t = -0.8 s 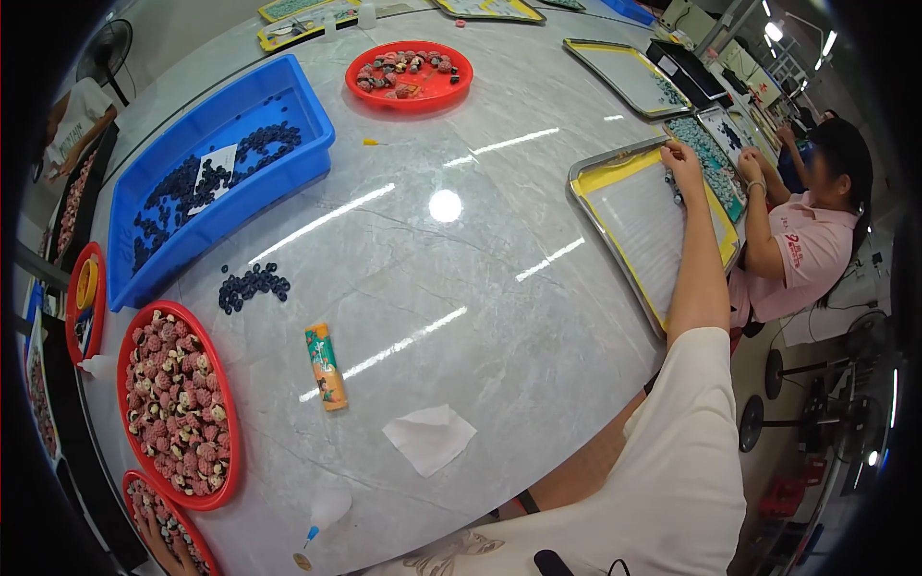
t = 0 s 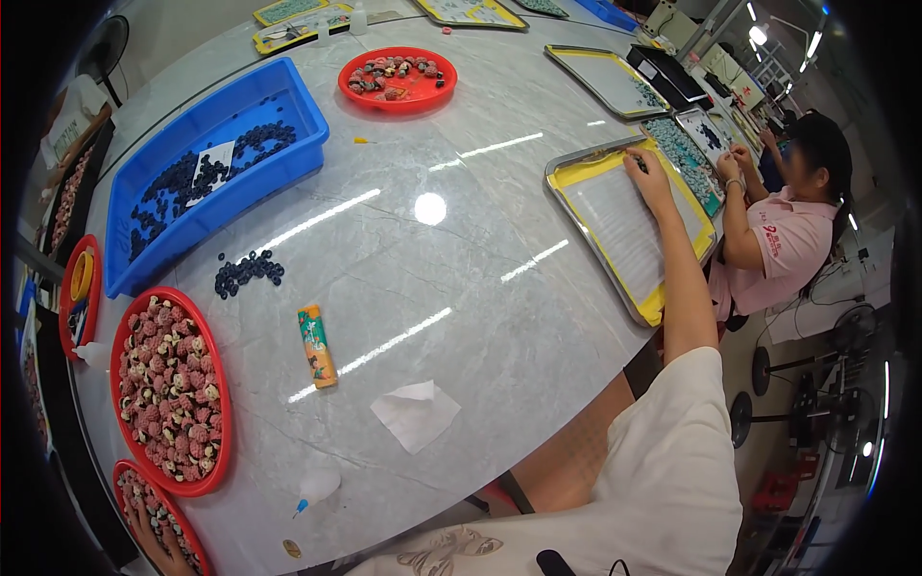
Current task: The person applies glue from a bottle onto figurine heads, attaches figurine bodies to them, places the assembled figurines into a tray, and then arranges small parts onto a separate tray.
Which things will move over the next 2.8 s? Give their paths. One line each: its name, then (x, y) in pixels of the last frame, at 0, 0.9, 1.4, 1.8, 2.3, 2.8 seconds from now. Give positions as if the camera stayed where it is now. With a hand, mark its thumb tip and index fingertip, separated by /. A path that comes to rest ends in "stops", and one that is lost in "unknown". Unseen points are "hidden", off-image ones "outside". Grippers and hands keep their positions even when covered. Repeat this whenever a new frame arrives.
bunch of small dark teal figurine parts: (641, 164) (643, 178) (652, 183) (662, 201) (665, 195) hidden
right hand: (630, 160)/(632, 152) (634, 173)/(638, 169) (648, 182)/(652, 180) (656, 197)/(663, 194) (663, 195)/(669, 197) (665, 204)/(675, 204)

